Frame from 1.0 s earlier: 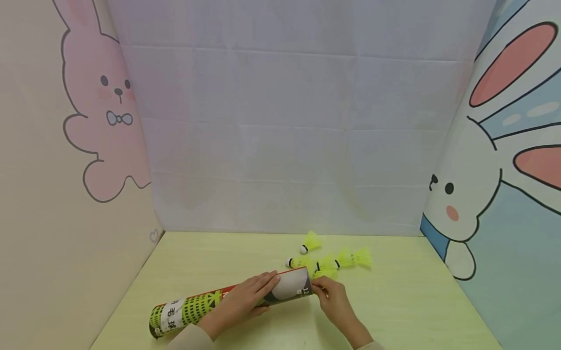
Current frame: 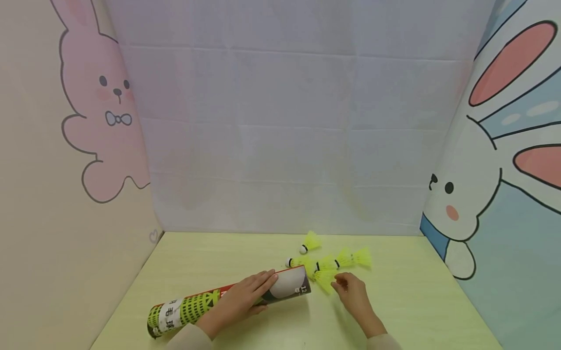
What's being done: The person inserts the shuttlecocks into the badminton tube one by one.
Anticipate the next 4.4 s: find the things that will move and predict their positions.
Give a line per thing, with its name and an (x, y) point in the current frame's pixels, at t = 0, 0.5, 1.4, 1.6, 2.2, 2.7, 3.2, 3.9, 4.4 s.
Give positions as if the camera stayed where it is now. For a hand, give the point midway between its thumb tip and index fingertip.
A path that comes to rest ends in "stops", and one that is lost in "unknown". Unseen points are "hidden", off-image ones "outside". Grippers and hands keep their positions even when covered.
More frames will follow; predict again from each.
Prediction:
yellow shuttlecock: (324, 279) (324, 277) (329, 279) (331, 281) (331, 276) (324, 276) (317, 278) (311, 277) hidden
right hand: (331, 282) (326, 285) (336, 286) (339, 286) (341, 281) (334, 279) (322, 283) (311, 284) (306, 287)

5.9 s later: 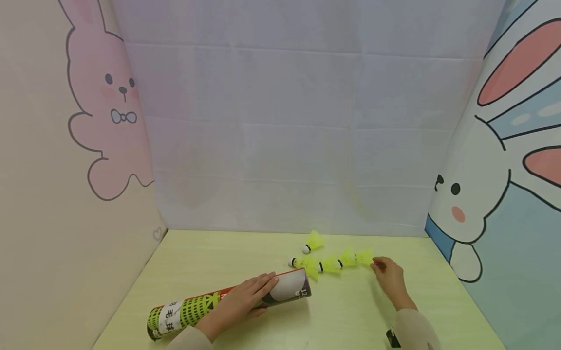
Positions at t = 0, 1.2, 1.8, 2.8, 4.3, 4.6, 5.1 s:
yellow shuttlecock: (365, 257) (369, 260) (372, 257) (347, 254) (314, 278) (315, 279) hidden
right hand: (371, 263) (376, 268) (380, 266) (357, 263) (317, 285) (312, 286) (308, 291)

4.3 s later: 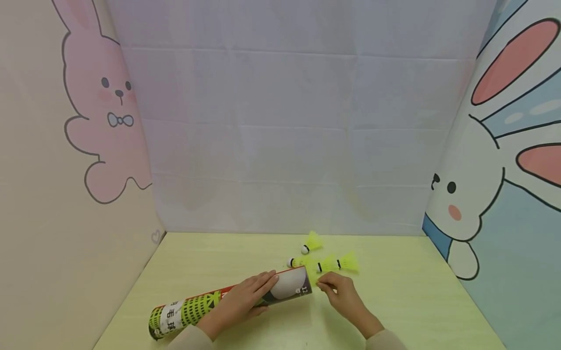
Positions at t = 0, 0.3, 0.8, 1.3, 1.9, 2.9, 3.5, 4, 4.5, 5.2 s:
yellow shuttlecock: (347, 263) (347, 263) (347, 263) (347, 263) (347, 263) (347, 262) (354, 262) (353, 257) (344, 257) (321, 270)
right hand: (316, 285) (311, 286) (307, 291) (321, 279) (356, 260) (355, 270) (363, 268) (364, 264) (356, 263) (333, 275)

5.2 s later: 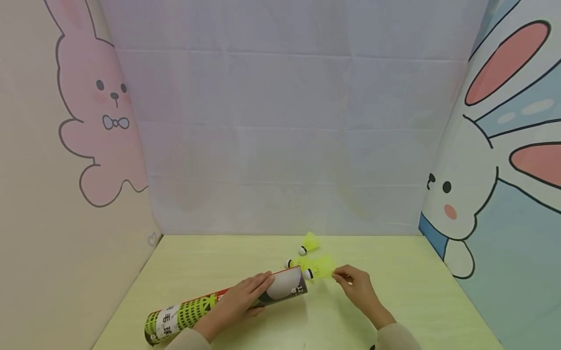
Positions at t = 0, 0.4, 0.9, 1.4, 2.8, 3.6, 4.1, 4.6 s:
yellow shuttlecock: (319, 270) (311, 275) (308, 277) hidden hidden hidden hidden hidden
yellow shuttlecock: (327, 262) (327, 262) (327, 262) (327, 262) (324, 268) (330, 266) (320, 268) (308, 278)
right hand: (331, 276) (318, 281) (309, 285) (303, 289) (333, 271) (341, 272) (332, 274) (316, 283)

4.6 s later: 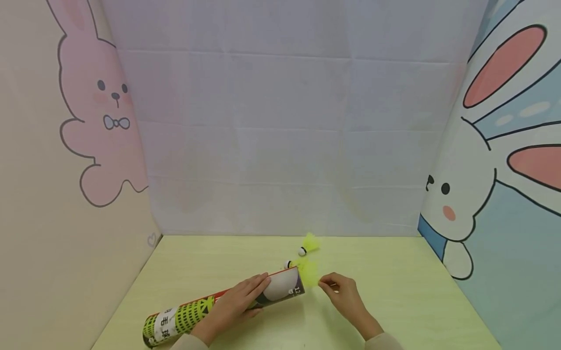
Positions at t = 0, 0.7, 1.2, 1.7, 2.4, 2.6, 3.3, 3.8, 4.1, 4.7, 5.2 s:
yellow shuttlecock: (308, 267) (308, 267) (308, 267) (308, 267) (307, 269) (307, 269) (310, 270) (318, 269) (319, 270) (314, 270) (306, 275)
right hand: (317, 283) (307, 285) (300, 285) (306, 281) (312, 278) (311, 279) (316, 278) (329, 276) (331, 276) (326, 276) (313, 281)

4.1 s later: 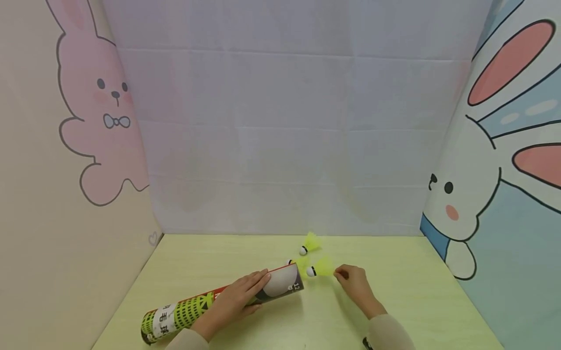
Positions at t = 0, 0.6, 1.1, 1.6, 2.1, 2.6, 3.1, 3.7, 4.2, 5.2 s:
yellow shuttlecock: (320, 269) (314, 269) (307, 274) (304, 276) hidden hidden hidden hidden hidden hidden
right hand: (332, 275) (326, 275) (314, 280) (305, 281) (299, 285) (305, 273) (301, 271) (299, 272) (310, 271) (320, 274)

